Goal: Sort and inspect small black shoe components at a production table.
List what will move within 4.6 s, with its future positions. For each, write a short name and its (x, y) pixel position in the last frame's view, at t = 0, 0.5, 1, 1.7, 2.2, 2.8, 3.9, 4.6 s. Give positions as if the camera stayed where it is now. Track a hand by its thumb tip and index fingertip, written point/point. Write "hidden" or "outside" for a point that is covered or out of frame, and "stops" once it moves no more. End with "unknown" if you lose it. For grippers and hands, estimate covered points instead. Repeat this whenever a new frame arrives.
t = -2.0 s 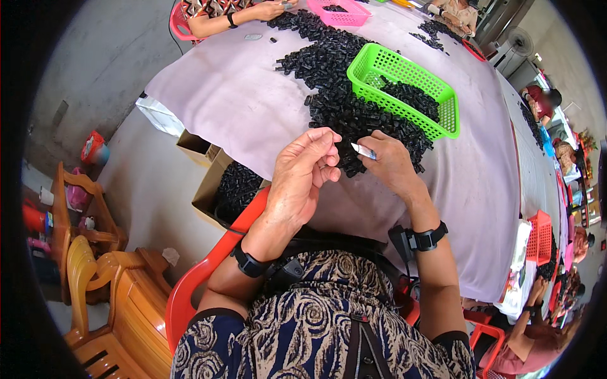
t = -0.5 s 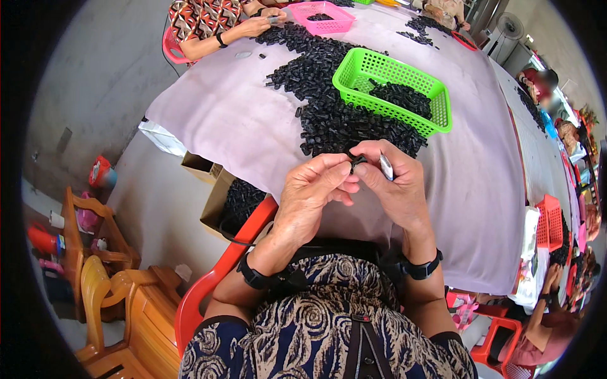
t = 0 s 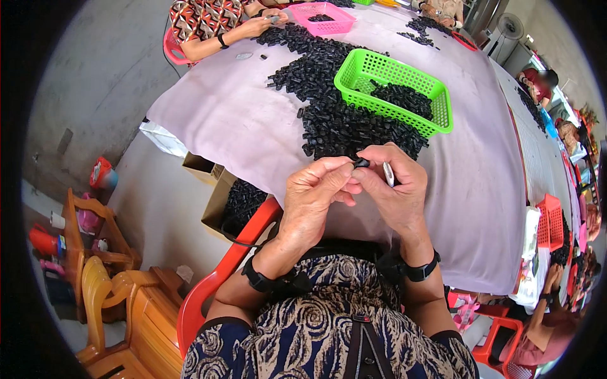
small silver trimming blade: (389, 173) (394, 169) (387, 175) (392, 171) (392, 172) (402, 165) (394, 170) (389, 178)
left hand: (344, 168)/(352, 162) (347, 170)/(354, 163) (342, 166)/(351, 160) (348, 171)/(355, 160) (355, 179)/(359, 164) (349, 172)/(355, 164) (359, 177)/(366, 169) (348, 170)/(362, 173)
right hand: (356, 171)/(363, 157) (364, 162)/(364, 158) (358, 173)/(360, 159) (364, 164)/(368, 157) (363, 165)/(366, 162) (374, 159)/(370, 159) (365, 166)/(371, 167) (359, 177)/(366, 164)

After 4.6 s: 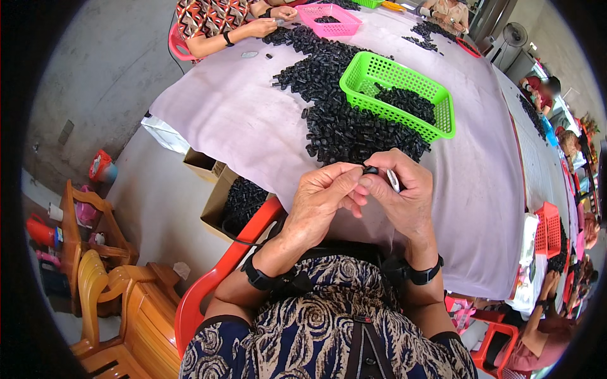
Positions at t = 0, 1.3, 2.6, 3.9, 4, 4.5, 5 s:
small silver trimming blade: (394, 180) (394, 177) (441, 143) (377, 168) (377, 168) (394, 161) (396, 156)
small black shoe component: hidden hidden hidden hidden hidden (379, 162) (366, 163)
left hand: (354, 171)/(367, 174) (359, 176)/(369, 170) (351, 165)/(359, 166) (340, 159)/(346, 157) (340, 159)/(346, 157) (346, 164)/(351, 162) (354, 170)/(360, 161)
right hand: (364, 178)/(371, 166) (369, 168)/(374, 167) (417, 132)/(419, 132) (378, 175)/(380, 170) (378, 175)/(380, 170) (384, 171)/(385, 166) (370, 170)/(368, 162)

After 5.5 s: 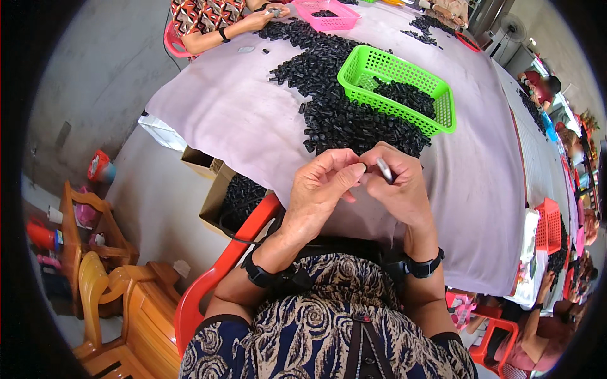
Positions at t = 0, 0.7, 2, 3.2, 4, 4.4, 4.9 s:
small silver trimming blade: (385, 170) (371, 184) (394, 175) (389, 175) (394, 178) (401, 180) (390, 183)
small black shoe component: (364, 168) hidden (362, 169) (367, 164) (362, 161) (358, 163) (353, 163)
left hand: (357, 168)/(360, 159) (356, 176)/(359, 172) (351, 166)/(362, 169) (347, 165)/(356, 160) (351, 167)/(350, 152) (347, 166)/(346, 146) (343, 162)/(347, 142)
right hand: (365, 176)/(365, 169) (358, 186)/(365, 178) (367, 165)/(367, 155) (359, 172)/(366, 154) (367, 167)/(371, 150) (368, 170)/(369, 154) (361, 174)/(365, 159)

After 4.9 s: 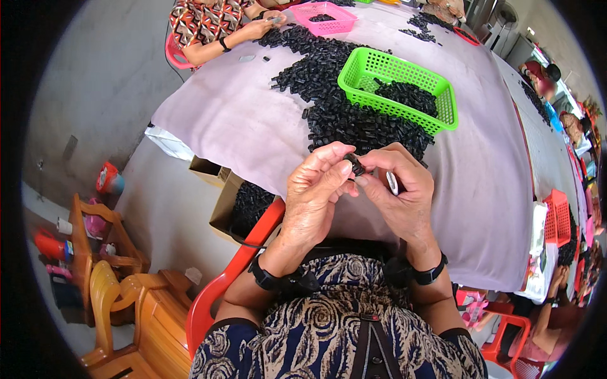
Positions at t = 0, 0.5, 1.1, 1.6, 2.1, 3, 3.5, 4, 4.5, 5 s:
small silver trimming blade: (393, 183) (398, 181) (403, 172) (394, 177) (413, 154) (422, 157) (426, 160) (404, 159) (382, 170) (401, 162)
small black shoe component: (355, 165) (362, 174) (368, 173) (371, 169) hidden hidden hidden hidden hidden hidden
small black shoe component: hidden hidden hidden hidden hidden hidden hidden (388, 162) (363, 169) (366, 167)
left hand: (345, 164)/(348, 145) (354, 173)/(359, 151) (347, 167)/(356, 157) (352, 173)/(360, 163) (350, 167)/(354, 162) (344, 164)/(348, 159) (351, 167)/(355, 164) (363, 176)/(367, 172) (350, 163)/(357, 165) (352, 165)/(363, 165)
right hand: (364, 175)/(366, 160) (367, 185)/(368, 161) (375, 173)/(369, 162) (365, 176)/(368, 163) (392, 147)/(392, 152) (425, 165)/(427, 158) (426, 168)/(428, 160) (396, 169)/(389, 159) (360, 176)/(363, 157) (374, 163)/(371, 157)

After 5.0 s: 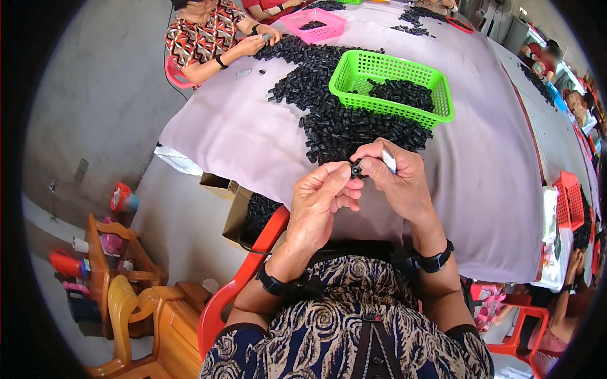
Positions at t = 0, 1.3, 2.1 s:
small silver trimming blade: (389, 160) (393, 164) (395, 173)
left hand: (341, 168)/(353, 167) (343, 169)/(355, 166) (351, 177)/(353, 167)

